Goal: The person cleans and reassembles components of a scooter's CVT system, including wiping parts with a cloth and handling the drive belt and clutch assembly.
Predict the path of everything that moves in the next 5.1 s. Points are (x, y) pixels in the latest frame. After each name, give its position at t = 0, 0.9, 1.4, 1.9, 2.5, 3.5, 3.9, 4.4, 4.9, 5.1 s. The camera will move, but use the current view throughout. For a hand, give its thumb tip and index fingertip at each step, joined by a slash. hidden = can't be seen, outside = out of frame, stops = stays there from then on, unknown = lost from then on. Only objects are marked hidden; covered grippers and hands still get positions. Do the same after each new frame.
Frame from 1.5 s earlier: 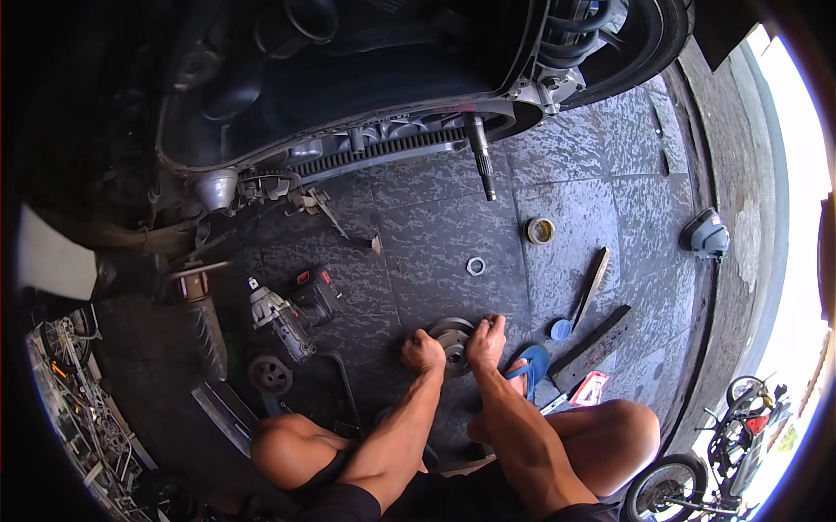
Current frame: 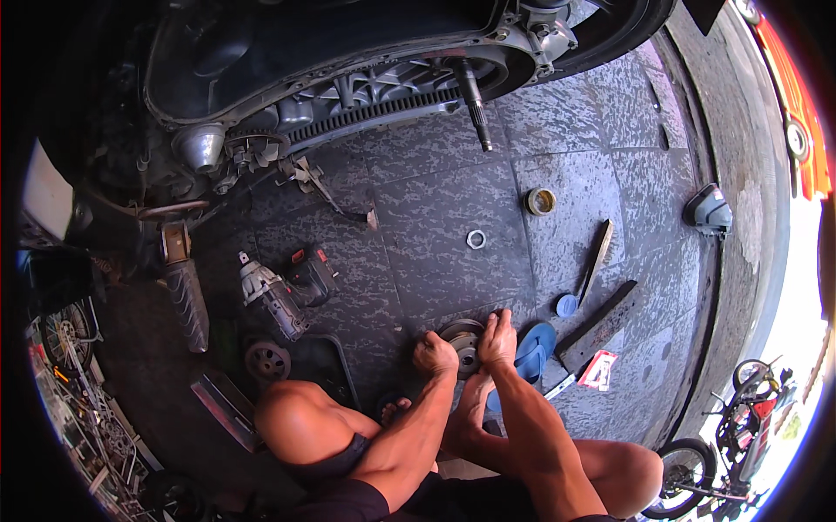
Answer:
large silver nut: (477, 239) (477, 239) (477, 239) (477, 239) (473, 245) (467, 362) stops
left hand: (439, 327)/(427, 338) (418, 340)/(421, 344) (446, 306)/(441, 322) (446, 310)/(442, 326) (449, 309)/(447, 326) stops
right hand: (493, 315)/(497, 316) (462, 319)/(472, 320) (467, 317)/(475, 317) (468, 317)/(479, 311) (475, 256)/(476, 228) (463, 377)/(477, 347) (462, 378)/(475, 344) (460, 380)/(475, 344) (460, 379)/(475, 343) (459, 379)/(482, 343)

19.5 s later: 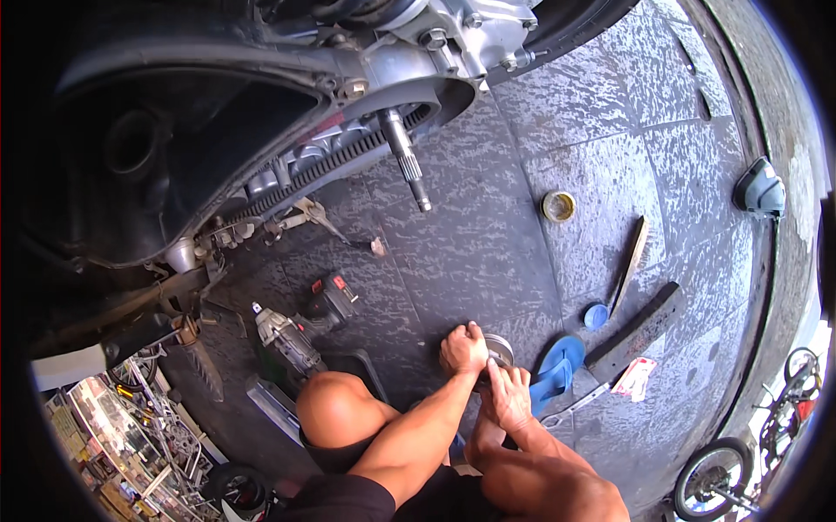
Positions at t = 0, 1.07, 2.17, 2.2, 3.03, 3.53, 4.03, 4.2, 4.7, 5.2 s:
left hand: (473, 322)/(471, 336) (474, 323)/(472, 336) (473, 324)/(472, 337) (473, 324)/(472, 337) (480, 321)/(477, 335) (481, 319)/(478, 332) (497, 300)/(487, 299) (519, 305)/(505, 303) (568, 310)/(569, 317) (558, 301)/(565, 317)
right hand: (485, 391)/(489, 359) (483, 390)/(493, 357) (483, 389)/(489, 361) (483, 389)/(489, 360) (480, 387)/(502, 359) (481, 385)/(506, 358) (523, 301)/(532, 249) (480, 178)/(481, 102) (499, 368)/(478, 306) (650, 429)/(661, 417)

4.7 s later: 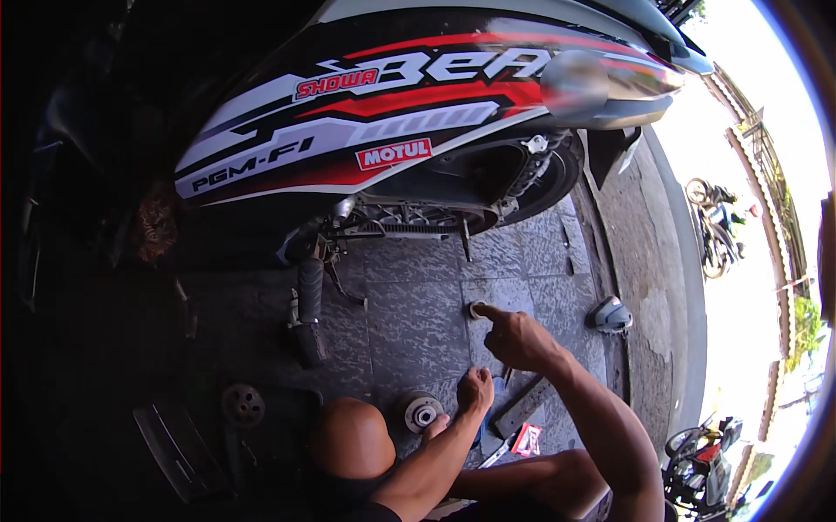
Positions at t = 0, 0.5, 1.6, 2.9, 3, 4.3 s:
dark wooden plank: (524, 407) (524, 407) (524, 407) (509, 403) (511, 404) (431, 307)
left hand: (485, 366)/(482, 375) (476, 362)/(478, 378) (431, 332)/(429, 343) (383, 346)/(385, 354) (395, 349)/(396, 357) (455, 316)/(439, 322)
right hand: (494, 337)/(481, 308) (557, 457)/(561, 451) (484, 357)/(497, 343) (517, 387)/(552, 396) (513, 394)/(548, 398) (483, 451)/(499, 450)

